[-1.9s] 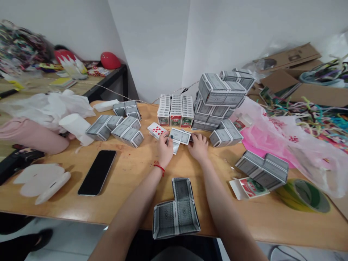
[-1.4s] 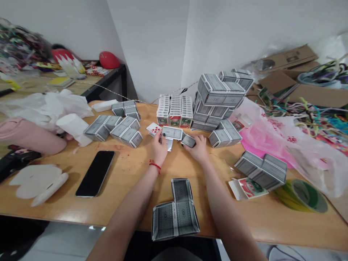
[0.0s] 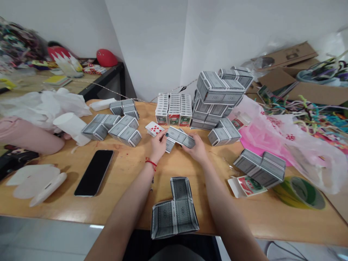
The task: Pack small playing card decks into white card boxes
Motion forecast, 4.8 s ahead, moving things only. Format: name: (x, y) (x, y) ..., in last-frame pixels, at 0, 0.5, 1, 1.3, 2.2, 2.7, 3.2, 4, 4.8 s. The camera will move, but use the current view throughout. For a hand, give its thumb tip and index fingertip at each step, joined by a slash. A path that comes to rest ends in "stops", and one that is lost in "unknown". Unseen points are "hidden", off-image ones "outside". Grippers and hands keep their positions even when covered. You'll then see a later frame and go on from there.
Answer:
L-shaped piece of interlocked playing cards: (172, 137) (173, 138) (176, 140) (177, 140) (178, 141) (181, 137) (182, 142) stops
left hand: (166, 136)/(168, 130) (167, 137)/(168, 131) (170, 138)/(173, 133) (172, 139)/(174, 134) (172, 138)/(173, 134) (174, 138)/(172, 137) (174, 139)/(172, 135) (175, 139)/(172, 135) (177, 140)/(172, 132)
right hand: (183, 146)/(187, 136) (183, 148)/(186, 137) (182, 148)/(186, 136) (182, 148)/(186, 136) (184, 144)/(184, 137) (190, 138)/(191, 137) stops

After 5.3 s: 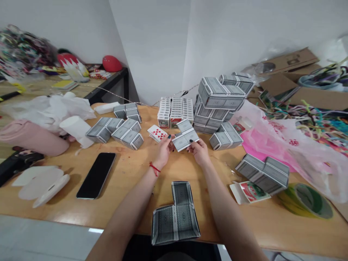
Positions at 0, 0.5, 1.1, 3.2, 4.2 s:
L-shaped piece of interlocked playing cards: (185, 137) (178, 135) (176, 148) hidden (171, 144)
flat gray-backed playing card: hidden hidden hidden (184, 134) (196, 144)
right hand: (192, 141)/(192, 141) (193, 144)/(193, 139) (185, 143)/(188, 133) (189, 138)/(187, 138) (200, 145)/(200, 147)

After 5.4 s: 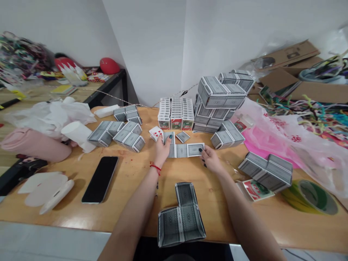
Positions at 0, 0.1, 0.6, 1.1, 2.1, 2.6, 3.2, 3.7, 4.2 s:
L-shaped piece of interlocked playing cards: (175, 149) (175, 149) (175, 149) (176, 141) (175, 141) stops
flat gray-backed playing card: (196, 150) (196, 150) (196, 150) (198, 146) (198, 147) (199, 145) stops
left hand: (170, 138)/(168, 138) (170, 138)/(168, 138) (170, 139)/(169, 139) (178, 145)/(177, 139) (179, 147)/(177, 139) (177, 145)/(175, 139) stops
right hand: (200, 150)/(199, 153) (199, 149)/(199, 153) (199, 149)/(199, 153) (202, 147)/(201, 149) (202, 147)/(200, 149) (203, 146)/(202, 147) stops

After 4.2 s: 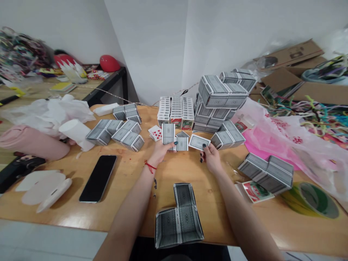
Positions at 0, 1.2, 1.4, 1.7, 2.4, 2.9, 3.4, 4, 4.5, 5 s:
L-shaped piece of interlocked playing cards: (173, 138) (174, 140) (174, 141) (174, 140) (176, 140) (176, 140) (176, 140) (179, 142) (182, 143) (185, 144)
left hand: (176, 144)/(175, 138) (178, 145)/(177, 140) (178, 146)/(177, 140) (179, 145)/(176, 140) (179, 145)/(178, 140) (180, 145)/(177, 140) (180, 146)/(178, 141) (183, 147)/(181, 143) (186, 147)/(184, 143) (181, 139)/(184, 149)

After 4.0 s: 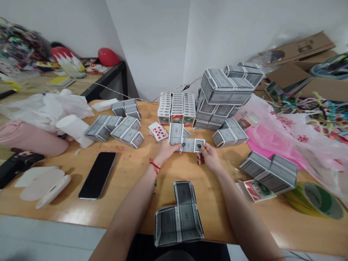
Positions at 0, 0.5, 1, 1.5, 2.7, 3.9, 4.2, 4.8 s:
L-shaped piece of interlocked playing cards: (180, 139) (182, 140) (186, 142) (186, 142) (186, 142) (186, 142) (188, 138) (194, 149)
flat gray-backed playing card: (198, 146) (199, 146) (203, 147) (203, 146) (202, 146) (202, 146) (204, 139) (202, 136)
left hand: (184, 145)/(182, 141) (187, 145)/(184, 140) (181, 137)/(185, 147) (182, 138)/(182, 149) (184, 141)/(184, 147) (184, 141)/(183, 149) (186, 146)/(185, 148) (177, 148)/(189, 146)
right hand: (199, 146)/(199, 150) (200, 145)/(198, 149) (204, 145)/(202, 152) (204, 148)/(203, 153) (202, 143)/(202, 151) (201, 145)/(202, 151) (206, 142)/(202, 143) (203, 144)/(201, 139)

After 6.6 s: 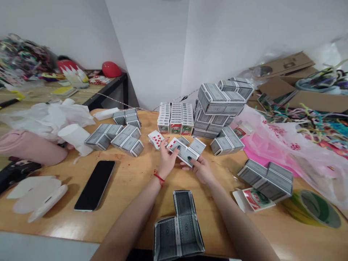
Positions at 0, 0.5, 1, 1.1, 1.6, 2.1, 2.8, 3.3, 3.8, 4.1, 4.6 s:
L-shaped piece of interlocked playing cards: (190, 152) (190, 154) (192, 154) (191, 154) (192, 154) (193, 153) (196, 153) (188, 158) (201, 152) (200, 152) (196, 153)
left hand: (177, 149)/(171, 143) (176, 144)/(184, 152) (187, 154)/(186, 156) (187, 154)/(186, 156) (186, 154)/(185, 155) (183, 151)/(187, 153) (182, 157)/(186, 154) (185, 156)/(188, 151) (185, 154)/(187, 150) (186, 157)/(188, 155) (182, 152)/(182, 158)
right hand: (190, 160)/(189, 156) (189, 160)/(192, 154) (188, 160)/(192, 153) (188, 160)/(192, 153) (188, 160)/(192, 153) (191, 158)/(195, 152) (192, 159)/(199, 153) (187, 164)/(188, 160) (197, 156)/(204, 150) (195, 158)/(201, 151) (191, 159)/(197, 153)

